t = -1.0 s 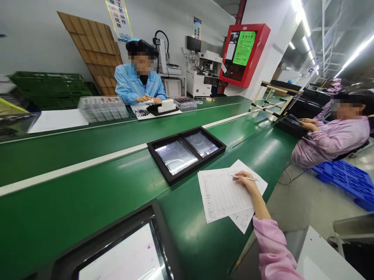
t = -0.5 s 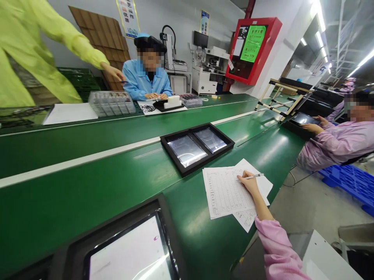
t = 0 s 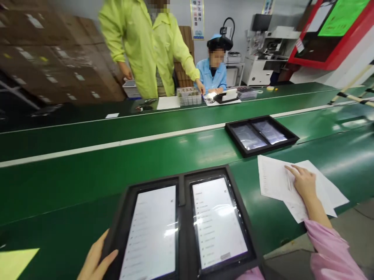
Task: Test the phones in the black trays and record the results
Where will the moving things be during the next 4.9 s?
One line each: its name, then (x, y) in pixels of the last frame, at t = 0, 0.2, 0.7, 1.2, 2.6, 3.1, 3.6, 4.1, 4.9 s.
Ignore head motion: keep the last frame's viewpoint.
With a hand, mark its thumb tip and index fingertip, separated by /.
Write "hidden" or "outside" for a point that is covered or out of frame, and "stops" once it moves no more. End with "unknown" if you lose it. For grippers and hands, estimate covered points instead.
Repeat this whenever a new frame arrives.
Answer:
black foam tray with two tablets: (185, 226) (182, 230) (182, 233) (180, 225) stops
left hand: (114, 242)/(111, 228) (117, 247)/(112, 229) (130, 247)/(108, 226) (115, 279)/(118, 241) (131, 267)/(135, 233) (109, 273)/(128, 244) (91, 273)/(119, 231) (118, 276)/(134, 242) (129, 259)/(136, 229)
right hand: (294, 173)/(285, 168) (250, 193)/(240, 187) (217, 234)/(213, 220) (216, 253)/(208, 231) (214, 249)/(209, 230) (220, 234)/(209, 219) (236, 194)/(236, 179) (215, 231)/(208, 213) (224, 224)/(217, 197)

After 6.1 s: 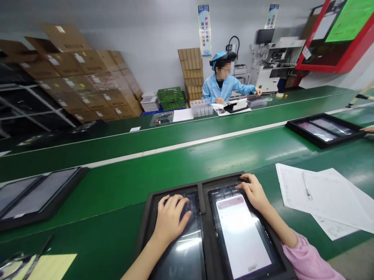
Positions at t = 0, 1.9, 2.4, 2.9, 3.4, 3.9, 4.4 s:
right hand: (244, 182)/(236, 188) (229, 193)/(238, 183) (230, 190)/(238, 182) (227, 190)/(239, 181) (231, 199)/(232, 184) (243, 196)/(236, 192) (252, 209)/(244, 214)

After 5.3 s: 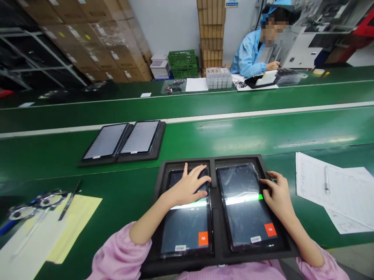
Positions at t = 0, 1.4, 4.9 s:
flat black foam tray with two tablets: (124, 142) (124, 142) (194, 164)
left hand: (209, 193)/(209, 184) (170, 203)/(169, 186) unknown
right hand: (267, 187)/(259, 181) (233, 212)/(225, 198) (272, 190)/(263, 186)

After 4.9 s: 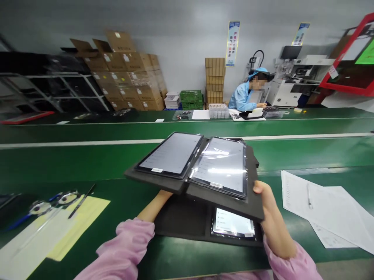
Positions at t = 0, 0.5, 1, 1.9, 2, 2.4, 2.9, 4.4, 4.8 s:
flat black foam tray with two tablets: (196, 166) (204, 187) (211, 208) (207, 213) (207, 212) stops

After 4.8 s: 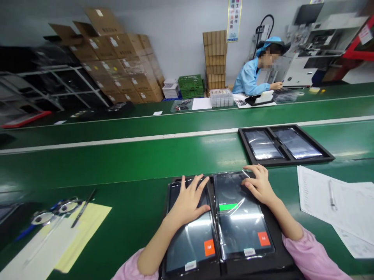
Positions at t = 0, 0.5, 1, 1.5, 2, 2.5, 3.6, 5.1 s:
left hand: (213, 209)/(209, 177) (198, 192)/(196, 186) (209, 171)/(207, 179) (213, 182)/(215, 174) (202, 176)/(207, 168) (179, 209)/(189, 195) (208, 192)/(209, 191) (173, 197)/(178, 179)
right hand: (243, 180)/(239, 183) (250, 179)/(241, 177) (246, 171)/(243, 167) (243, 167)/(245, 175) (238, 173)/(240, 165) (263, 200)/(257, 191) (256, 193)/(254, 186) (239, 235)/(229, 219)

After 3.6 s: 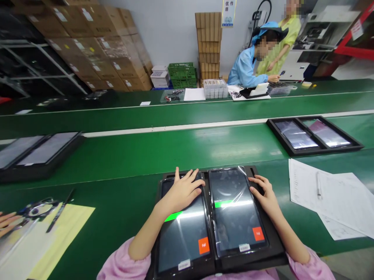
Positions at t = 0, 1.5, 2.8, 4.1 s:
left hand: (202, 188)/(203, 187) (164, 194)/(170, 175) (132, 226)/(147, 214) (175, 168)/(175, 161)
right hand: (250, 187)/(248, 180) (234, 231)/(223, 214) (250, 183)/(247, 176) (249, 175)/(247, 174)

